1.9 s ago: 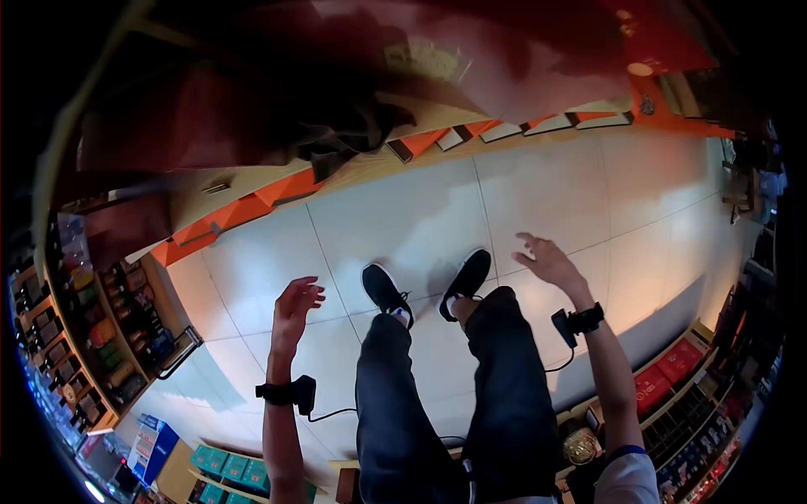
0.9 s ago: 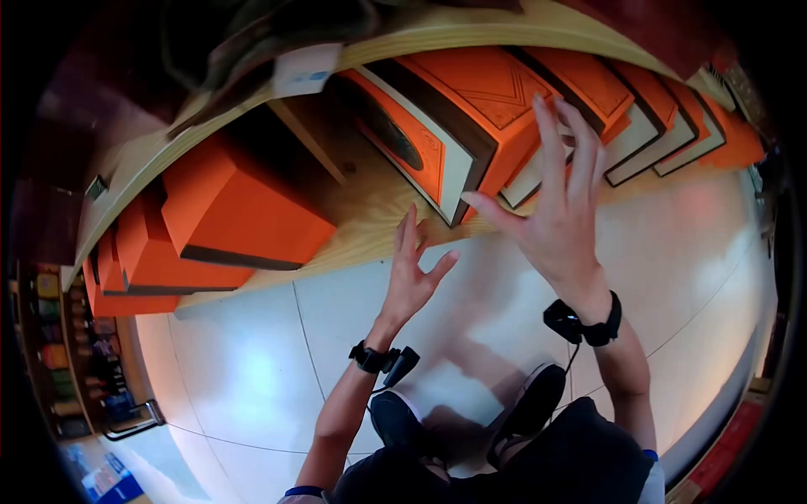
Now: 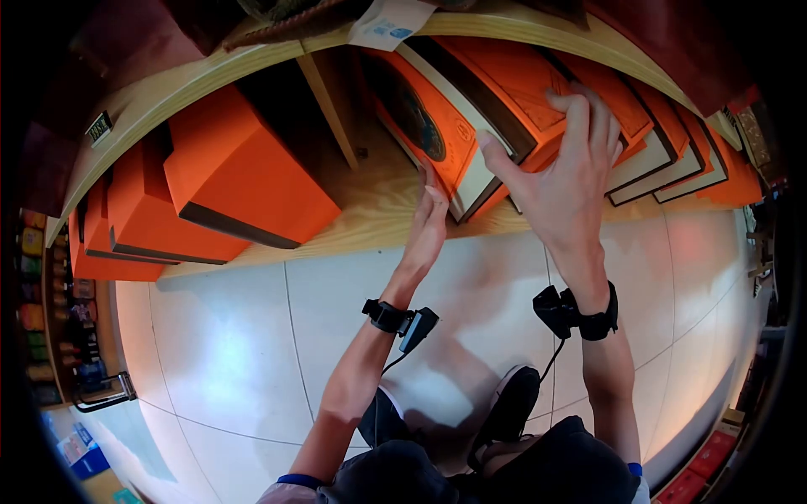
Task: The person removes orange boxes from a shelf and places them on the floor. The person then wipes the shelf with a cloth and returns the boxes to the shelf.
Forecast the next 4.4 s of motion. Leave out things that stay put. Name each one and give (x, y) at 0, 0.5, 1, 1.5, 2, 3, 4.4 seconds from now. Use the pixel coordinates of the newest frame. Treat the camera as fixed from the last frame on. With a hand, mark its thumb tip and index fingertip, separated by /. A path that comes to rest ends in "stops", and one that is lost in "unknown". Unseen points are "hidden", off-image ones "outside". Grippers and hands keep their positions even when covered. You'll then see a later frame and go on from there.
orange gift box with horse emblem: (469, 120) (470, 123) (475, 119) (484, 126) (498, 132) (501, 138) (525, 141)
right hand: (493, 136)/(551, 94) (497, 139)/(554, 90) (499, 149)/(558, 101) (516, 176)/(576, 125) (539, 183)/(597, 140) (539, 182)/(605, 157) (530, 225)/(614, 174)

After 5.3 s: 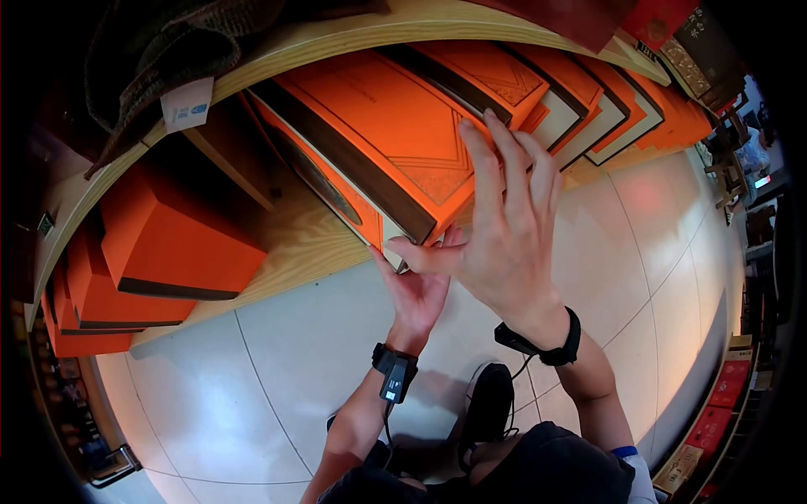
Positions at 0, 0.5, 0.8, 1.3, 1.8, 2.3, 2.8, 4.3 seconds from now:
orange gift box with horse emblem: (372, 154) (372, 152) (379, 155) (392, 154) (390, 157) (393, 161) (388, 161) (365, 151)
left hand: (373, 242)/(422, 224) (369, 251)/(414, 228) (369, 255)/(423, 227) (374, 260)/(435, 236) (363, 259)/(424, 236) (360, 256)/(416, 229) (362, 253)/(410, 233) (368, 228)/(419, 234)
right hand: (410, 237)/(474, 127) (415, 229)/(475, 129) (430, 231)/(487, 134) (449, 231)/(508, 137) (452, 228)/(505, 135) (457, 234)/(507, 138) (452, 234)/(500, 140) (400, 192)/(448, 103)

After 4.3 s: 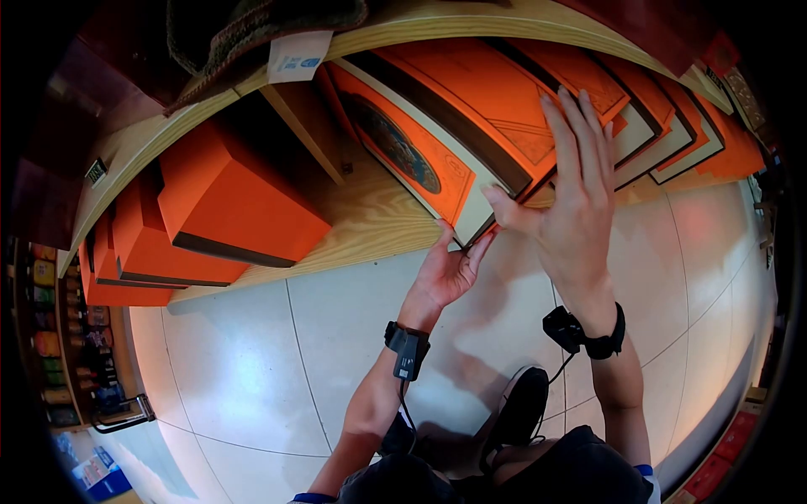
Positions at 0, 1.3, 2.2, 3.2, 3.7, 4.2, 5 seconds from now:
orange gift box with horse emblem: (451, 136) (474, 165) stops
orange gift box with horse emblem: (696, 141) (696, 141) (696, 141) (696, 141) (696, 141) (696, 141) (684, 105)
left hand: (439, 214)/(488, 226) (217, 373)/(229, 340) unknown
right hand: (491, 182)/(548, 102) (612, 240)/(640, 170) unknown

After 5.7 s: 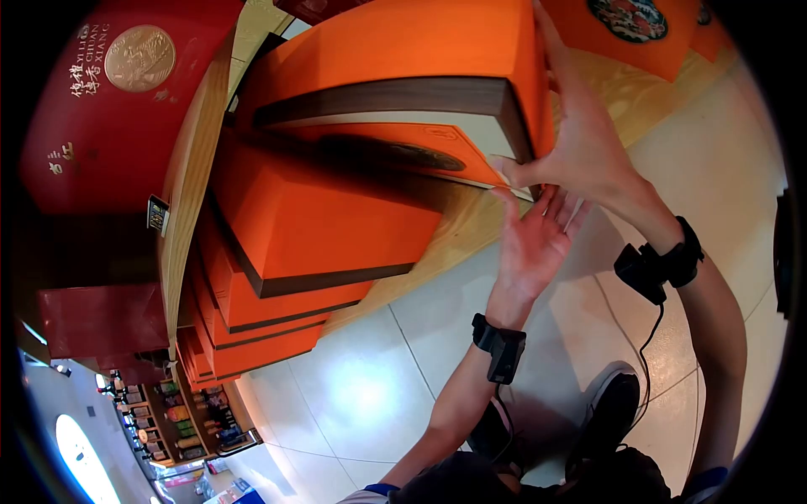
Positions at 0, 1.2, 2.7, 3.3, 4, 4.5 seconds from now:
orange gift box with horse emblem: (410, 94) (558, 164) (646, 216) (655, 230) (640, 331) (630, 351)
left hand: (494, 181)/(561, 173) (490, 265)/(497, 244) (511, 243)/(538, 222) (490, 232)/(526, 213) (525, 408)/(535, 351) (555, 431)/(560, 384)
right hand: (505, 170)/outside (690, 265)/(717, 188) (764, 263)/(742, 239) (764, 270)/(741, 248) (740, 297)/(725, 279) (719, 272)/(705, 250)

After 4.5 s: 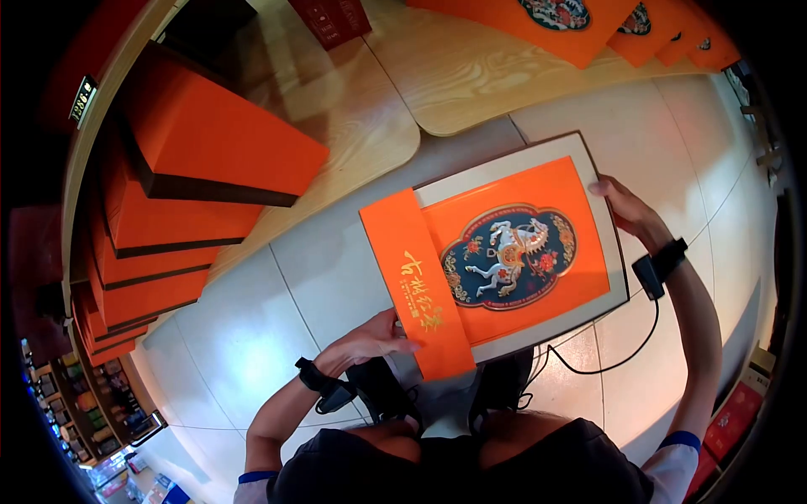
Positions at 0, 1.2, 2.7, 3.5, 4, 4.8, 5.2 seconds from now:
orange gift box with horse emblem: (494, 256) (497, 256) (485, 251) (405, 302) stops
left hand: (423, 344)/(427, 303) (442, 340)/(436, 329) (423, 329)/(425, 317) (346, 356)/(348, 315) (260, 274)/(214, 243) (264, 254)/(221, 223) (233, 246)/(260, 234)
right hand: (590, 185)/(575, 175) (581, 167)/(568, 173) (577, 156)/(565, 166) (383, 125)/(407, 10) (149, 244)/(96, 133) (153, 220)/(115, 135) (160, 232)/(122, 138)

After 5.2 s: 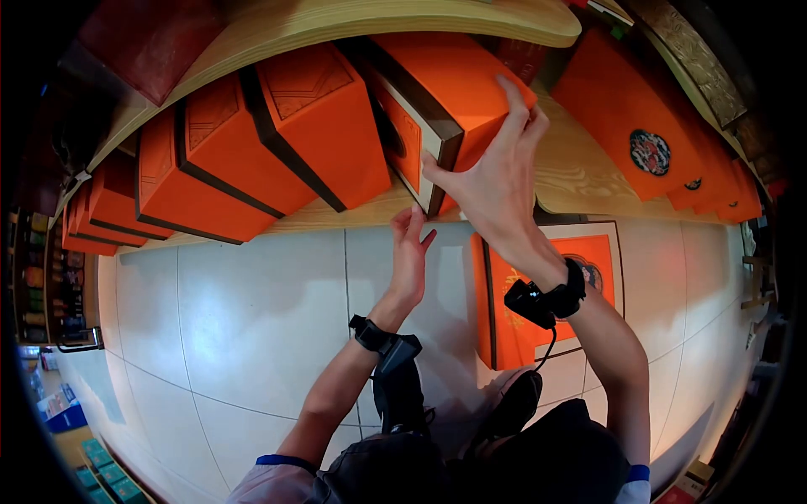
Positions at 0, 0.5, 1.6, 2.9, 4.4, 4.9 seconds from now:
orange gift box with horse emblem: (444, 113) (447, 125) (438, 134) (461, 158) (526, 263) (482, 284)
left hand: (410, 202)/(419, 205) (424, 208)/(444, 222) (417, 198)/(458, 204) (412, 205)/(467, 203) (429, 237)/(471, 243) (399, 299)/(416, 292)
right hand: (432, 153)/(507, 79) (456, 185)/(531, 107) (457, 194)/(505, 88) (483, 183)/(517, 78) (622, 343)/(639, 251) (602, 349)/(598, 254)

